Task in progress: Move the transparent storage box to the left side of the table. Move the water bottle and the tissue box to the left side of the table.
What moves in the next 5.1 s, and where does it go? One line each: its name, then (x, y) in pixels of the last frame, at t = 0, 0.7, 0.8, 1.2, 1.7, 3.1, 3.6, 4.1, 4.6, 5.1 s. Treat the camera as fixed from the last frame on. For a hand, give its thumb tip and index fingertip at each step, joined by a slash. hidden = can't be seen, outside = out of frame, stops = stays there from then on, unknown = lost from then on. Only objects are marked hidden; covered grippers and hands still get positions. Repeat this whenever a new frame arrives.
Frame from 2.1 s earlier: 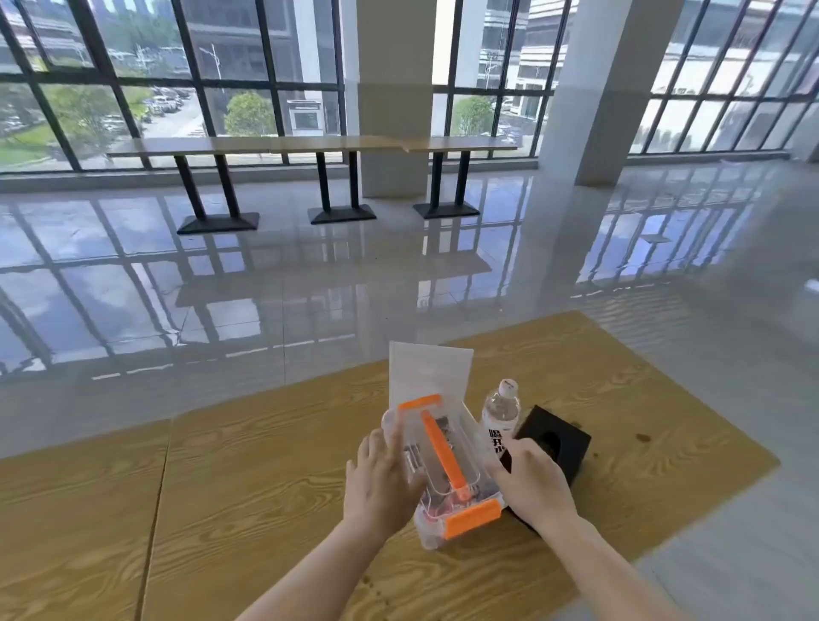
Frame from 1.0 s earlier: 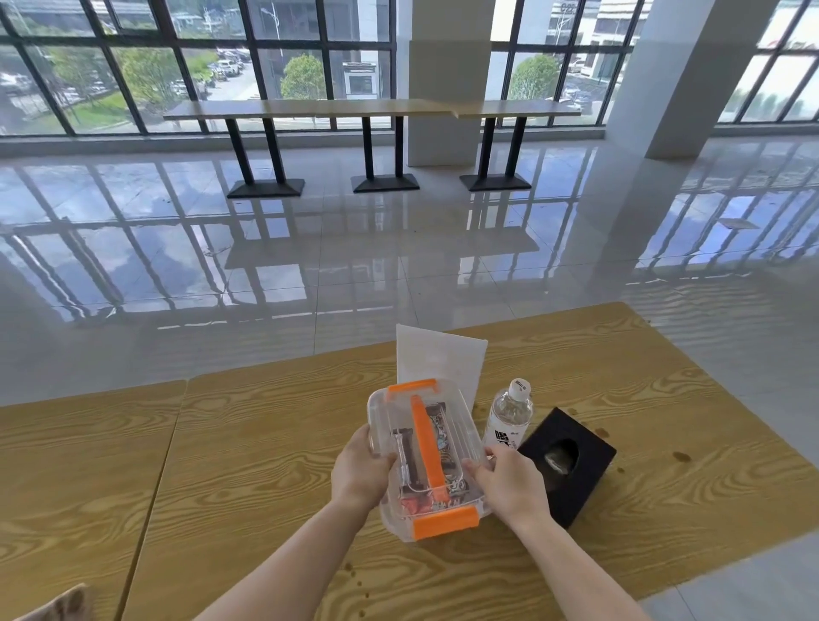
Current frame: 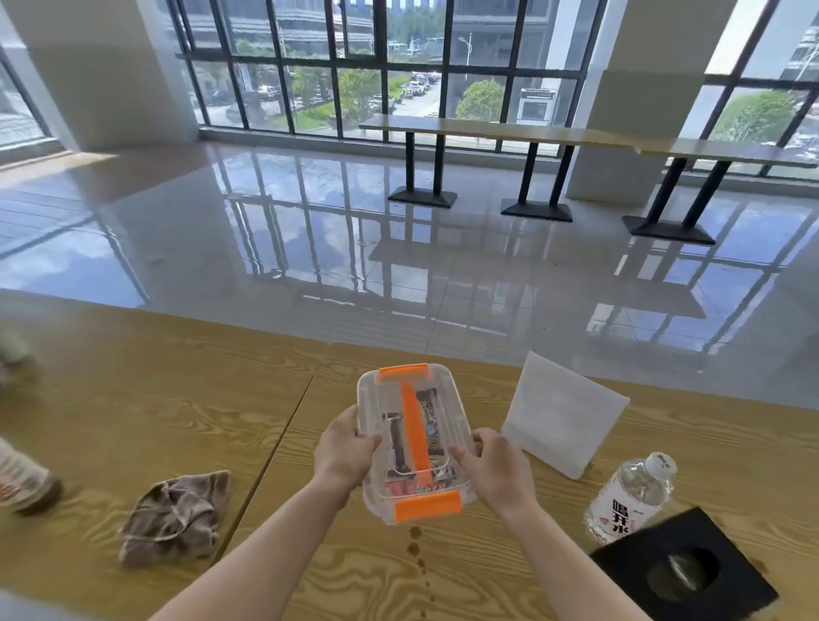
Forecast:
transparent storage box with orange handle: (415, 440) (266, 401) (244, 398) (199, 386) (176, 385) stops
left hand: (383, 430)/(381, 415) (231, 394)/(218, 378) (208, 391)/(196, 373) (162, 378)/(153, 365) (136, 372)/(133, 363) (385, 414)/(389, 372) (513, 476)/(519, 432) (643, 499)/(626, 437) (658, 500)/(640, 439) (669, 516)/(660, 470)
right hand: (451, 444)/(469, 454) (294, 397)/(306, 402) (273, 392)/(284, 398) (224, 379)/(235, 385) (196, 379)/(207, 382) (448, 429)/(464, 421) (583, 526)/(594, 515) (688, 589)/(723, 586) (681, 580)/(754, 596) (676, 579)/(751, 597)

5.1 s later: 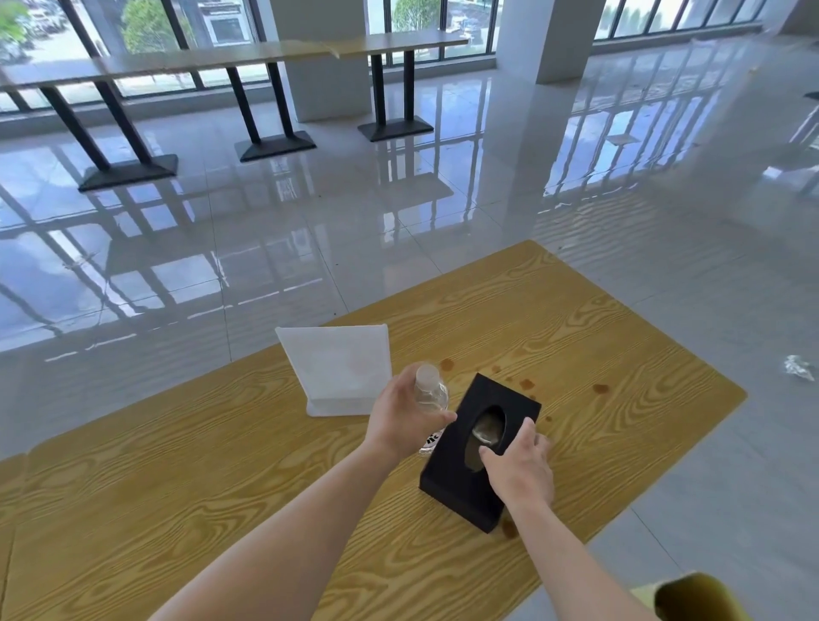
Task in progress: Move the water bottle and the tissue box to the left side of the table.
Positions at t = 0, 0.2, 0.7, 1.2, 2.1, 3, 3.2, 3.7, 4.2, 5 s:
clear water bottle with white label: (430, 407) (430, 407) (425, 412) (373, 443) (113, 548) outside outside outside outside outside
black tissue box: (480, 449) (480, 450) (484, 455) (473, 455) (304, 488) outside outside outside outside outside
left hand: (455, 413)/(436, 375) (451, 411)/(435, 380) (447, 414)/(433, 389) (395, 437)/(376, 412) (142, 524)/(93, 513) outside outside outside outside outside
right hand: (485, 446)/(530, 420) (488, 449)/(529, 420) (496, 454)/(531, 421) (489, 450)/(514, 414) (319, 471)/(338, 415) outside outside outside outside outside

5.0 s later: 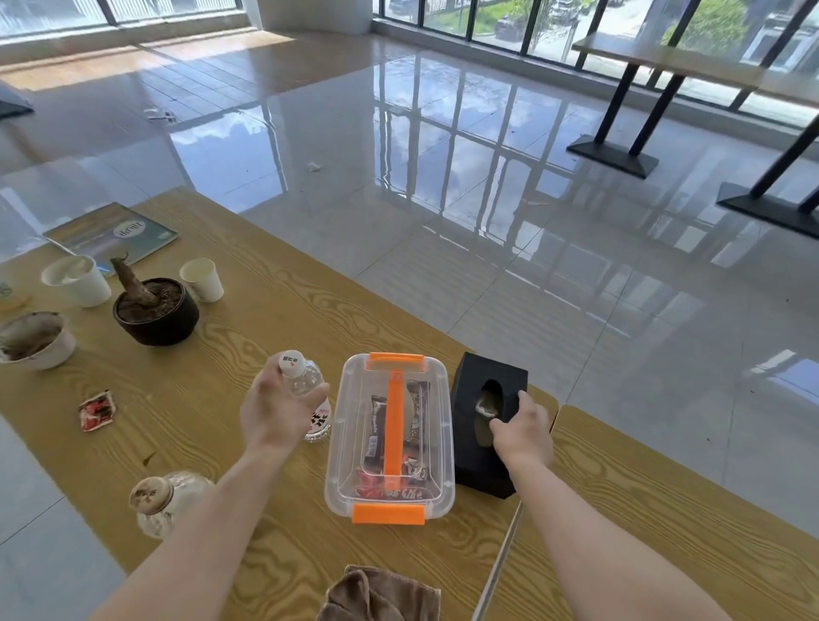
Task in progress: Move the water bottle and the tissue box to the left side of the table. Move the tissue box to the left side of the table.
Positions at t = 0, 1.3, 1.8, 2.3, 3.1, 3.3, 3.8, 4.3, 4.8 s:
left hand: (327, 381)/(296, 362) (466, 454)/(443, 387) (664, 577)/(640, 488) outside outside outside outside outside (751, 584)/(756, 580)
right hand: (496, 420)/(521, 395) (590, 482)/(618, 445) (755, 615)/(796, 569) outside outside outside outside outside outside

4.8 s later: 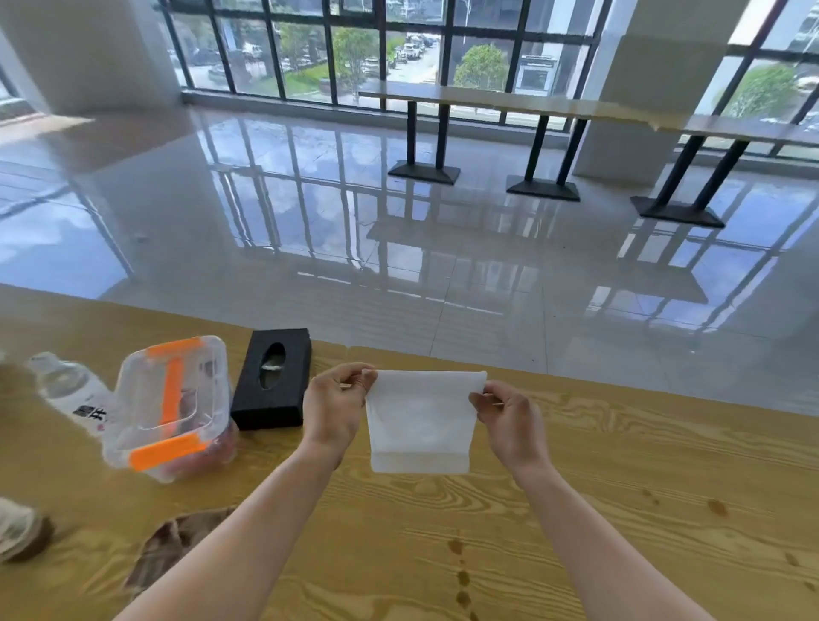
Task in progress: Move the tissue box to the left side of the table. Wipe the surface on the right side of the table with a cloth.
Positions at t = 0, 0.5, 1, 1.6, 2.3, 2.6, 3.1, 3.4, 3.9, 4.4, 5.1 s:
white plastic sign stand: (422, 420) (288, 432) (222, 450) (196, 450) (200, 450) stops
brown cloth: (177, 545) (177, 545) (177, 545) (177, 545) (177, 545) (177, 545) (179, 562) (182, 562) (185, 558) (297, 547) outside
left hand: (371, 370)/(375, 368) (211, 398)/(213, 391) (141, 428)/(140, 421) (115, 424)/(110, 413) (118, 451)/(105, 444) (149, 555)/(128, 535) (165, 562)/(140, 560) (170, 557)/(138, 570) (183, 547)/(179, 542) (290, 540)/(296, 525) outside/(384, 557)
right hand: (473, 397)/(470, 404) (330, 395)/(324, 396) (264, 414)/(250, 410) (235, 415)/(224, 410) (237, 425)/(247, 402) (247, 486)/(248, 466) (185, 574)/(174, 536) (185, 578)/(180, 531) (195, 575)/(184, 528) (316, 569)/(300, 525) outside

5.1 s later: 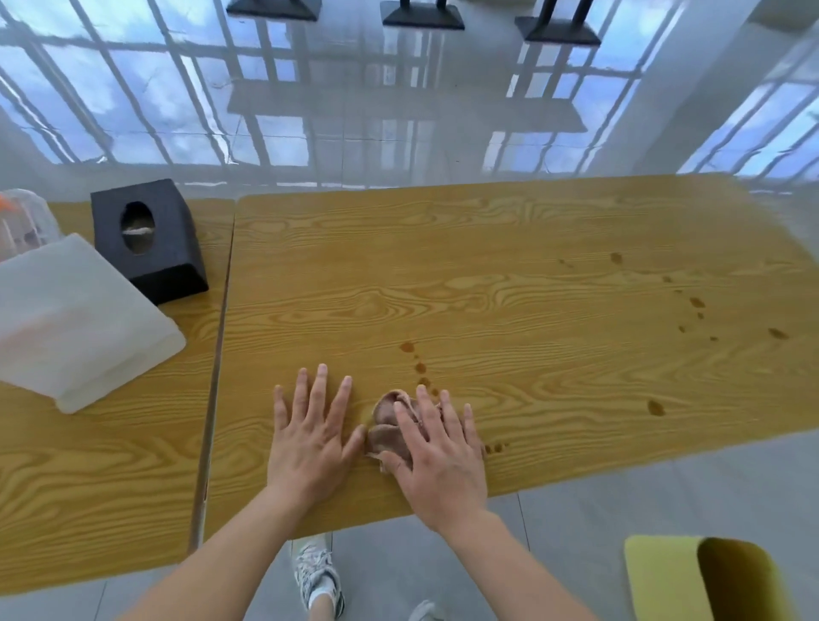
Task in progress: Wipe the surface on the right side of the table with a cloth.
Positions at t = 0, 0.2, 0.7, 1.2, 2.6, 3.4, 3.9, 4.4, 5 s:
brown cloth: (397, 429) (471, 424) (476, 383) (459, 358) (432, 389) (548, 401) (594, 401) (611, 373) (687, 358)
left hand: (364, 424)/(343, 377) (373, 416)/(350, 372) (374, 417)/(350, 370) (373, 419)/(350, 374) (372, 421)/(351, 376) (499, 370)/(491, 331) (511, 364)/(493, 331) (536, 358)/(526, 319) (536, 356)/(529, 318)
right hand: (386, 452)/(401, 408) (474, 444)/(491, 410) (469, 395)/(481, 362) (445, 369)/(461, 340) (425, 417)/(425, 384) (533, 421)/(538, 391) (578, 419)/(581, 397) (596, 388)/(602, 362) (672, 357)/(690, 347)

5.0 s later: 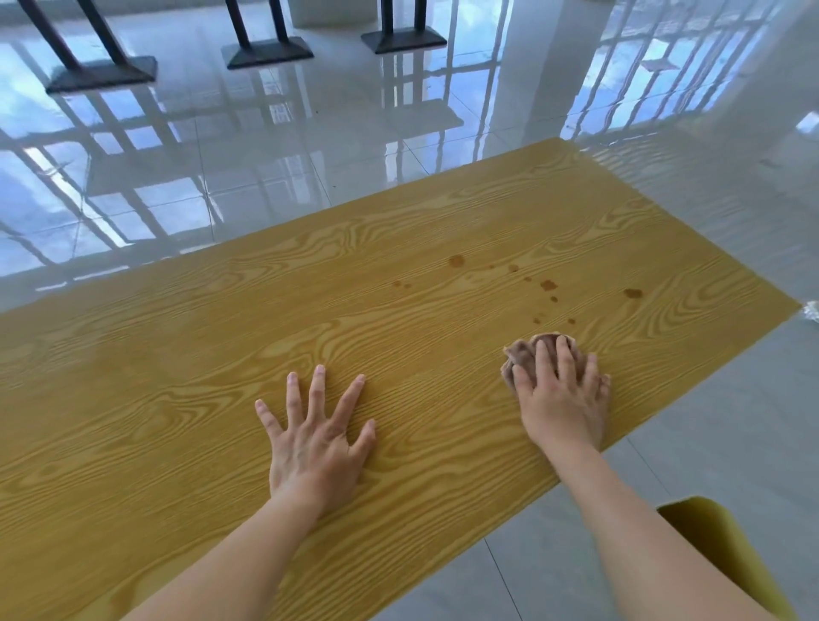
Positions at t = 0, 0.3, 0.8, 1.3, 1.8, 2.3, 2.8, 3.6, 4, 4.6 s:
brown cloth: (536, 362) (481, 378) (560, 351) (571, 333) (561, 316) (585, 313) (623, 313) (649, 296) (609, 296) (574, 275)
left hand: (371, 418)/(356, 371) (372, 419)/(358, 373) (471, 361)/(459, 323) (474, 357)/(461, 318) (476, 358)/(462, 318) (474, 359)/(461, 321) (537, 330)/(518, 296) stops
right hand: (524, 365)/(547, 341) (474, 401)/(480, 365) (554, 360)/(571, 335) (566, 345)/(574, 320) (553, 325)/(566, 301) (573, 310)/(592, 293) (610, 313)/(623, 298) (642, 295)/(658, 281) (606, 306)/(609, 283) (563, 279)/(572, 259)

